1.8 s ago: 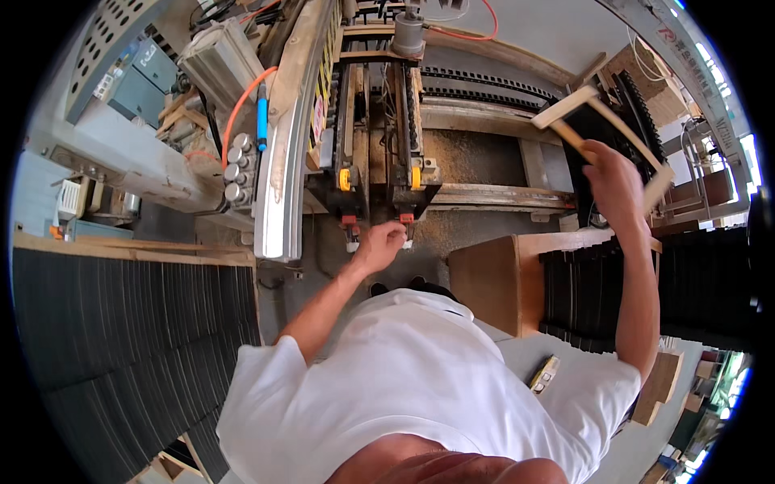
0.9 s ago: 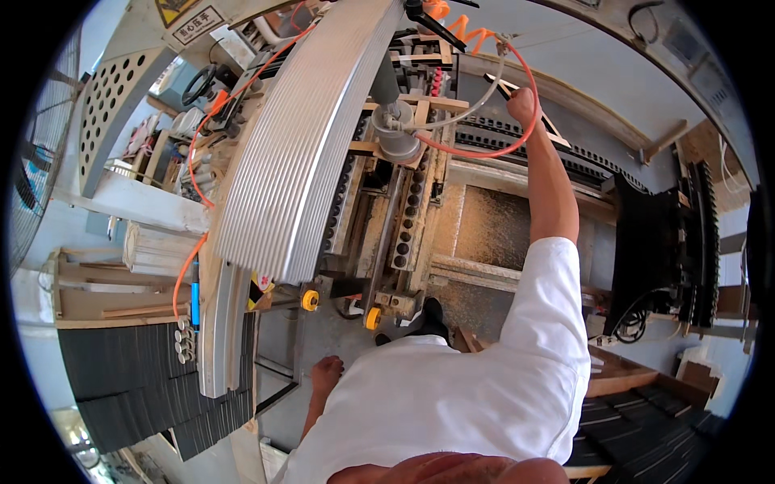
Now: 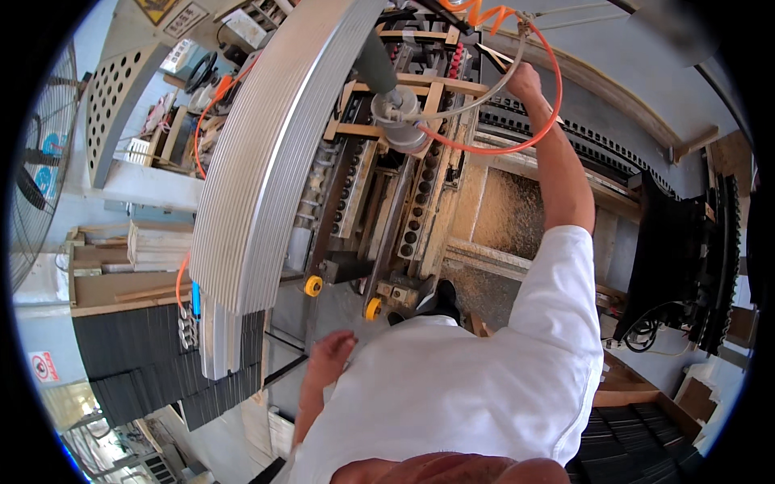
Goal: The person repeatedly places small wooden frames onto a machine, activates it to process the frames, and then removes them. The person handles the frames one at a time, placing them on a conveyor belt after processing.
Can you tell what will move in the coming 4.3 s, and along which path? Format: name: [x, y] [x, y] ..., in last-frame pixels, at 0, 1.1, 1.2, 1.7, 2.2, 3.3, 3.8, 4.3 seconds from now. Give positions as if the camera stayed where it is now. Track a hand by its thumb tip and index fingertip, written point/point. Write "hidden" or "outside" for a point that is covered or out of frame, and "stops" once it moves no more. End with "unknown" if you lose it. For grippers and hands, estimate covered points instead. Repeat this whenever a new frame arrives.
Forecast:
small wooden frame: [515, 79] [394, 206] [375, 211] [380, 184] [388, 129] [395, 93] stops
small wooden frame: [390, 109] [363, 209] [357, 217] [356, 283] [311, 336] [317, 349] [308, 349] [250, 381]
left hand: [350, 343]/[351, 337] [369, 237]/[371, 218] [364, 245]/[364, 225] [343, 296]/[351, 288] [304, 357]/[306, 347] [311, 356]/[313, 351] [305, 359]/[306, 355] [249, 402]/[245, 393]
right hand: [504, 74]/[505, 68] [387, 243]/[379, 224] [373, 251]/[361, 232] [380, 223]/[366, 203] [383, 156]/[372, 144] [389, 109]/[382, 102] [393, 110]/[385, 103] [382, 107]/[377, 86]

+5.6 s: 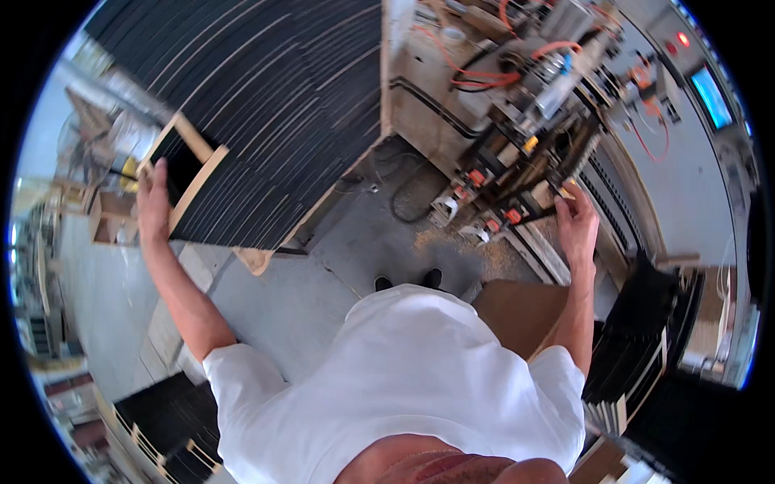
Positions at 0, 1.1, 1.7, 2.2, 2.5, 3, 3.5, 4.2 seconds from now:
small wooden frame: [587, 103] [587, 103] [588, 102] [582, 128] [577, 131] [549, 166] [478, 201] [487, 197]
small wooden frame: hidden [650, 377] [672, 233] [617, 143] [587, 126] [584, 117] [591, 106] [589, 98]
left hand: [160, 160]/[145, 166] [560, 160]/[560, 160] [581, 98]/[575, 106] [570, 130]/[567, 131] [567, 138]/[569, 134] [526, 176]/[526, 169] [451, 209]/[451, 205] [462, 207]/[462, 206]
right hand: [562, 199]/[566, 185] [635, 386]/[641, 384] [645, 285]/[654, 273] [612, 166]/[614, 154] [581, 150]/[585, 139] [580, 135]/[581, 124] [585, 113]/[584, 104] [583, 99]/[581, 95]

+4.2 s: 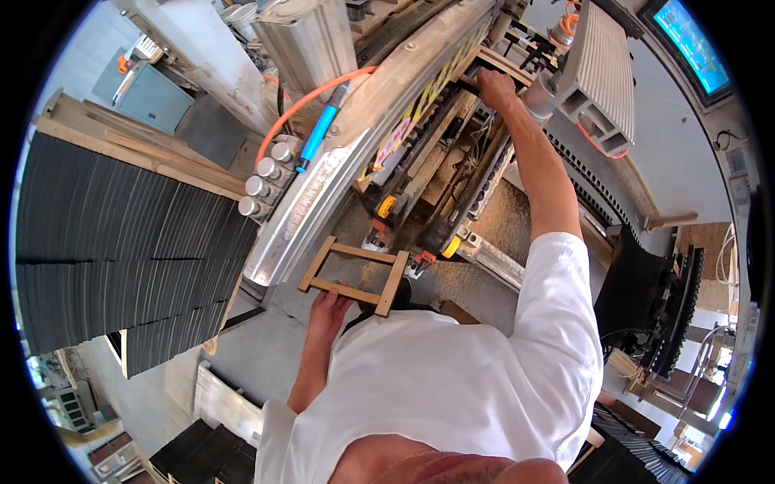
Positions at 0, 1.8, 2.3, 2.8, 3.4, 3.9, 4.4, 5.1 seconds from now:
small wooden frame: [355, 276] [366, 270] [350, 283] [343, 280] [324, 298] [326, 294] stops
small wooden frame: [499, 82] [508, 92] [500, 88] [498, 94] [500, 82] [495, 87] [498, 101] [497, 108]
left hand: [333, 290]/[339, 283] [326, 277]/[331, 275] [317, 289]/[323, 289] [327, 292]/[329, 290] [317, 310]/[320, 308] [317, 304]/[319, 303] stops
right hand: [488, 88]/[485, 83] [547, 136]/[542, 131] [552, 110]/[533, 113] [488, 150]/[493, 144] [483, 89]/[483, 81] [478, 99]/[470, 84] [475, 104]/[471, 94] [471, 102]/[468, 86]

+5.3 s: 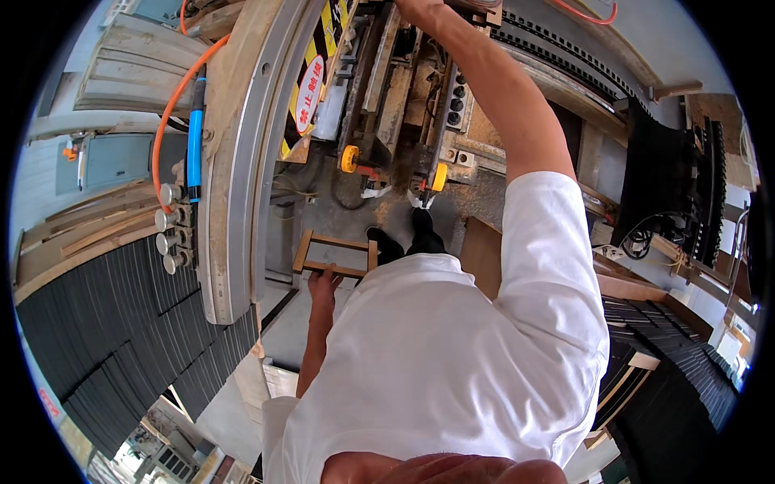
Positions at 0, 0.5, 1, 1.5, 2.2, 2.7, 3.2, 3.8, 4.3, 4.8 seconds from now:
small wooden frame: [448, 6] hidden hidden hidden outside outside outside hidden hidden hidden
right hand: [405, 4]/outside outside outside outside outside outside outside [389, 35]/[384, 18] [480, 31]/[493, 25] [469, 25]/[482, 16]

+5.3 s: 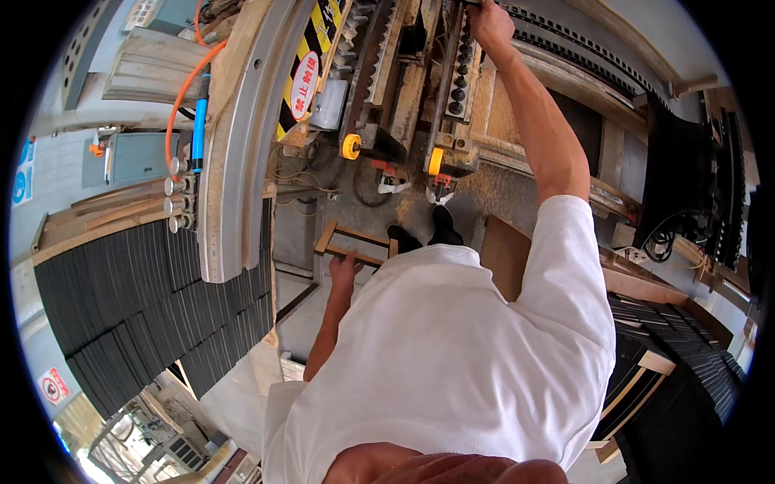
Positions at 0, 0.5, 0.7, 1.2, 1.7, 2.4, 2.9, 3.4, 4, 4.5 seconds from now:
small wooden frame: [357, 246] [357, 243] [356, 249] [357, 247] [359, 254] [359, 242] [362, 254] [358, 273] [359, 254] [348, 267]
small wooden frame: hidden [452, 1] outside outside outside outside outside outside outside outside
left hand: [353, 252]/[354, 251] [353, 250]/[354, 249] [352, 256]/[353, 254] [355, 254]/[354, 253] [355, 259]/[354, 259] [358, 247]/[356, 246] [360, 257]/[360, 256] [354, 277]/[356, 277] [356, 259]/[356, 259] [345, 272]/[346, 271]
right hand: [474, 8]/[478, 11] [473, 6]/[480, 14] [471, 6]/[478, 13] [467, 6]/[479, 9] [468, 10]/[480, 8] [468, 11]/[476, 10] [419, 26]/[423, 21] outside outside outside

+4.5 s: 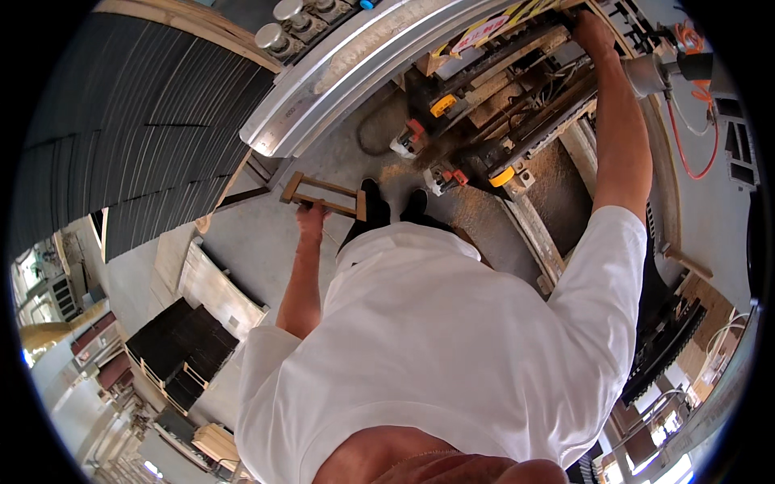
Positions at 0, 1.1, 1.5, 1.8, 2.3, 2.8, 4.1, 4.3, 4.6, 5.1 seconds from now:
small wooden frame: [325, 196] [260, 205] [108, 281] [104, 197] [90, 227] stops
small wooden frame: [596, 27] [606, 33] [594, 23] [595, 47] [595, 47] [595, 47] [600, 41] [595, 39] [587, 51] [555, 95]
small wooden frame: [528, 446] [528, 446] [528, 446] [528, 446] [528, 446] [528, 446] [584, 411] [603, 382] [638, 292] [569, 98]
left hand: [321, 199]/[321, 198] [249, 235]/[247, 226] [101, 302]/[102, 287] [89, 224]/[94, 219] [82, 255]/[80, 242] [328, 221]/[337, 217] [581, 42]/[576, 56] [585, 37]/[573, 43] [576, 48]/[565, 50] [531, 111]/[542, 104]
right hand: [578, 30]/[577, 21] [579, 25]/[580, 16] outside [443, 75]/[448, 51] [360, 191]/[366, 170] [502, 408]/[525, 411] [543, 441]/[565, 439] [566, 417]/[588, 411] [613, 326]/[632, 310] [552, 122]/[562, 106]

